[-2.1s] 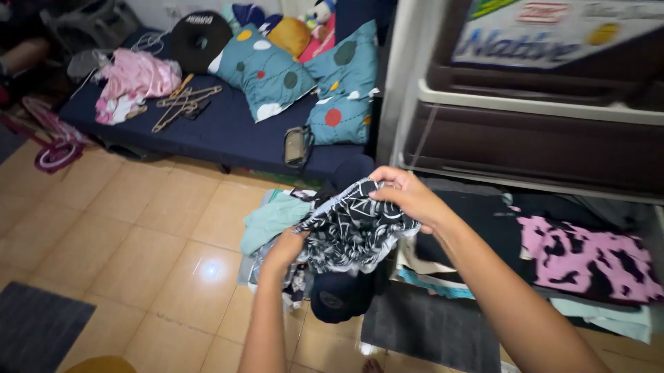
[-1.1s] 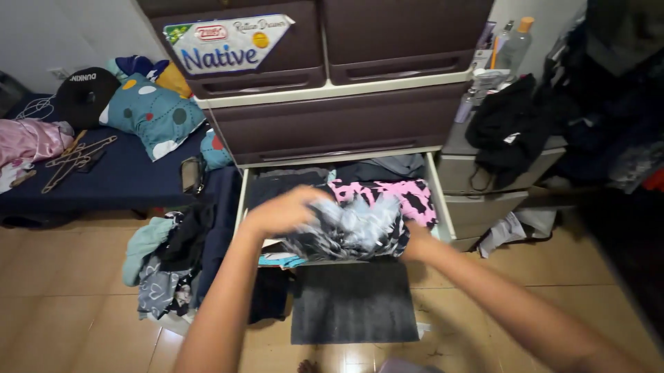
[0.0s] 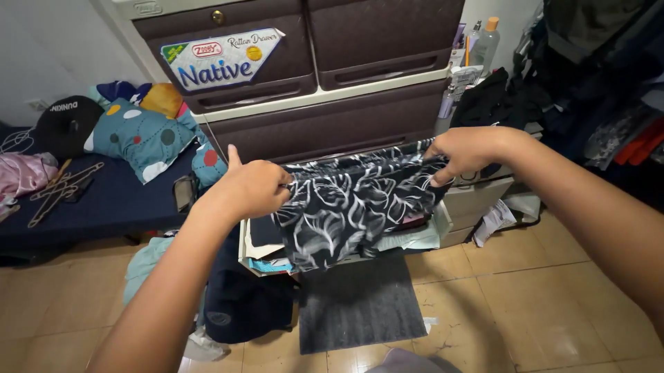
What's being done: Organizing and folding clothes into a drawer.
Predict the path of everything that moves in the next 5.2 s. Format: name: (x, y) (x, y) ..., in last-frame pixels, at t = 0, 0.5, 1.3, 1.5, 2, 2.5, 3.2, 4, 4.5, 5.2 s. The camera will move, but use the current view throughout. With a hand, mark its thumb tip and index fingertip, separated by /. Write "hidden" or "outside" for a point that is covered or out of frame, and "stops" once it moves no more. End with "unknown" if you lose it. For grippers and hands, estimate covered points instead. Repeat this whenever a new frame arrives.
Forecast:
black shorts with white leaf print: (353, 202) (359, 193) (369, 175) (369, 180) (384, 179) (414, 160) (392, 198) (384, 206) (387, 211) (387, 195)
left hand: (288, 200)/(292, 192) (258, 174)/(247, 163) (345, 168)/(346, 137) (321, 187)/(319, 155) (338, 147)/(338, 122) (378, 193)/(380, 179) (358, 201)/(356, 202) (387, 193)/(383, 176) (384, 201)/(376, 184) (198, 234)/(192, 226)
right hand: (436, 186)/(428, 156) (442, 146)/(446, 122) (367, 157)/(363, 137) (385, 138)/(379, 126) (438, 130)/(434, 111) (469, 179)/(470, 158) (424, 187)/(421, 183) (390, 188)/(387, 170) (389, 197)/(390, 178) (303, 193)/(301, 176)

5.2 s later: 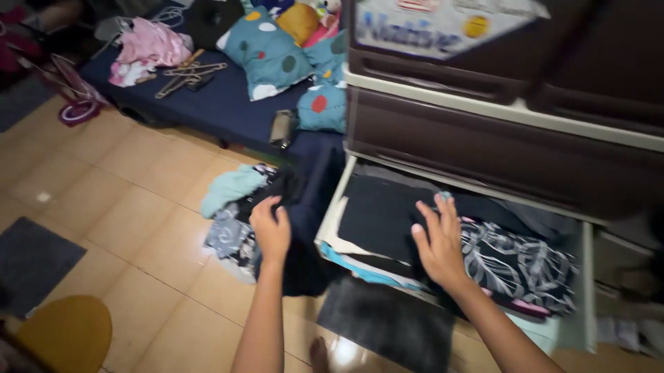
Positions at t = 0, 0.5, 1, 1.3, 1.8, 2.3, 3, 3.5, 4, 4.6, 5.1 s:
black cat-print boxers with grey waistband: (264, 171) (264, 171) (264, 176) (252, 171) (212, 148) (190, 121) (236, 98) (268, 141) (281, 163) (444, 293) (491, 368)
mint green shorts: (230, 190) (230, 191) (235, 192) (229, 185) (224, 194) (216, 209) (237, 229) stops
left hand: (282, 210)/(279, 198) (254, 190)/(254, 179) (225, 186)/(228, 185) (203, 184)/(209, 179) (213, 198)/(213, 191) (203, 209)/(199, 202) (243, 188)/(243, 183) (279, 230)/(274, 202) (295, 130)/(297, 67) (462, 138)/(424, 115) (484, 207)/(474, 198)
right hand: (418, 227)/(423, 203) (276, 202)/(274, 191) (277, 183)/(278, 181) (266, 146)/(261, 144) (221, 112)/(218, 110) (188, 73)/(185, 76) outside (266, 80)/(262, 72) (282, 105)/(279, 77) (570, 296)/(565, 254) outside

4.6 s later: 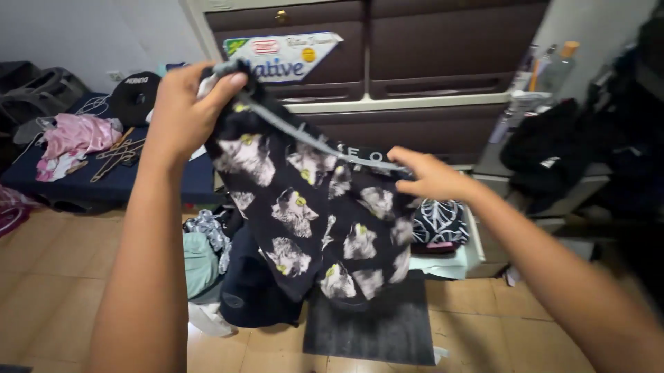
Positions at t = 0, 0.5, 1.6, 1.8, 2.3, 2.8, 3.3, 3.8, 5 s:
black cat-print boxers with grey waistband: (316, 202) (322, 219) (359, 246) (373, 231) (409, 278) (391, 238) (415, 205) (423, 193) (415, 211)
left hand: (240, 79)/(232, 79) (245, 97)/(247, 99) (345, 137)/(356, 150) (356, 168)/(354, 149) (350, 220)/(357, 226) (351, 218)/(358, 202) (362, 184)/(358, 175) (390, 203)/(376, 182) (412, 220)/(407, 201)
right hand: (400, 187)/(389, 164) (437, 293)/(425, 270) (359, 180)/(361, 138) (403, 163)/(394, 129) (449, 201)/(431, 197) (447, 207)/(447, 173) (467, 190)/(475, 181) (460, 173)/(461, 171) (420, 214)/(432, 197)

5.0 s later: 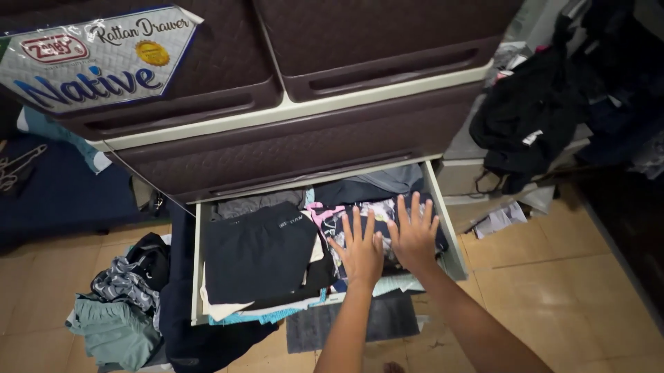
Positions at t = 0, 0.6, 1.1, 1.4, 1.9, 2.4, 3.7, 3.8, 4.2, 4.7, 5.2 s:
black cat-print boxers with grey waistband: (382, 230) (381, 230) (380, 229) (380, 231) (388, 229) (397, 223) (389, 232) stops
grey boxers with turquoise waistband: (389, 181) (389, 181) (381, 178) (370, 187) (364, 192) (357, 198) (348, 215) (347, 219) (347, 220) (349, 227) (350, 226)
wide brown rattan-pattern drawer: (296, 143) (296, 143) (296, 143) (296, 143) (296, 143) (296, 143) (296, 143) (311, 150) (302, 154) (308, 161) (310, 157)
left hand: (379, 235)/(370, 211) (376, 231)/(360, 204) (389, 211)/(373, 185) (389, 219)/(372, 198) (381, 226)/(373, 205) (385, 217)/(370, 199) (302, 180)/(309, 174) (297, 170)/(308, 166) (302, 174)/(310, 174) (304, 179)/(314, 180) (310, 170)/(318, 178)
right hand: (389, 223)/(401, 198) (409, 202)/(420, 184) (389, 173)/(405, 174) (378, 196)/(386, 203) (368, 213)/(373, 216) (367, 174)/(376, 173) (344, 197)/(370, 184) (343, 194)/(369, 185) (345, 192)/(363, 179) (346, 196)/(351, 198) (344, 202)/(356, 207)

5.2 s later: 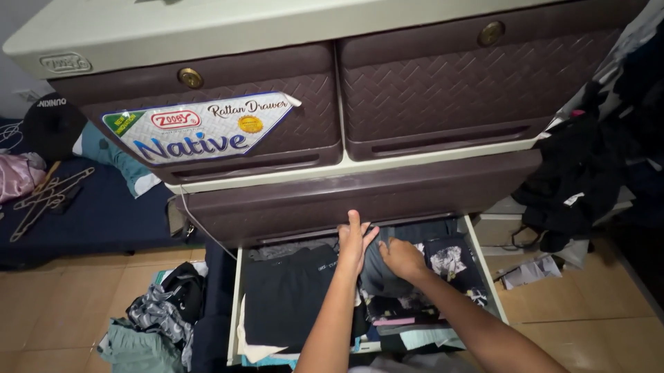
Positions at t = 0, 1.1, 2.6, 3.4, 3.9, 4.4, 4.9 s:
grey boxers with turquoise waistband: (382, 267) (382, 257) (371, 250) (375, 268) (370, 272) (367, 286) (368, 287)
wide cream drawer without a front panel: (361, 295) (357, 298) (374, 284) stops
left hand: (352, 211)/(355, 217) (227, 314)/(236, 329) (371, 259)/(358, 241) (367, 223)/(366, 216) (365, 213)/(363, 205) (330, 242)/(329, 232) (324, 241)/(322, 230)
right hand: (380, 243)/(390, 249) (481, 280)/(487, 285) (376, 257)/(389, 230) (383, 231)/(382, 221) unknown

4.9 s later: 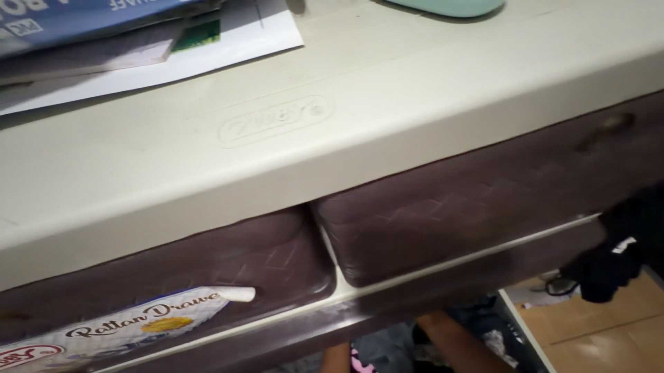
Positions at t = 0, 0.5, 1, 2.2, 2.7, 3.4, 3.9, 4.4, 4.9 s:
grey boxers with turquoise waistband: (384, 349) (387, 343) (389, 337) (379, 324) (384, 344) (389, 351) (393, 353) outside outside
left hand: (324, 310)/(320, 295) (320, 306)/(315, 289) (320, 302)/(313, 284) (299, 279)/(291, 257) (347, 265)/(337, 241) (369, 334)/(357, 315) (391, 371)/(383, 358) outside outside

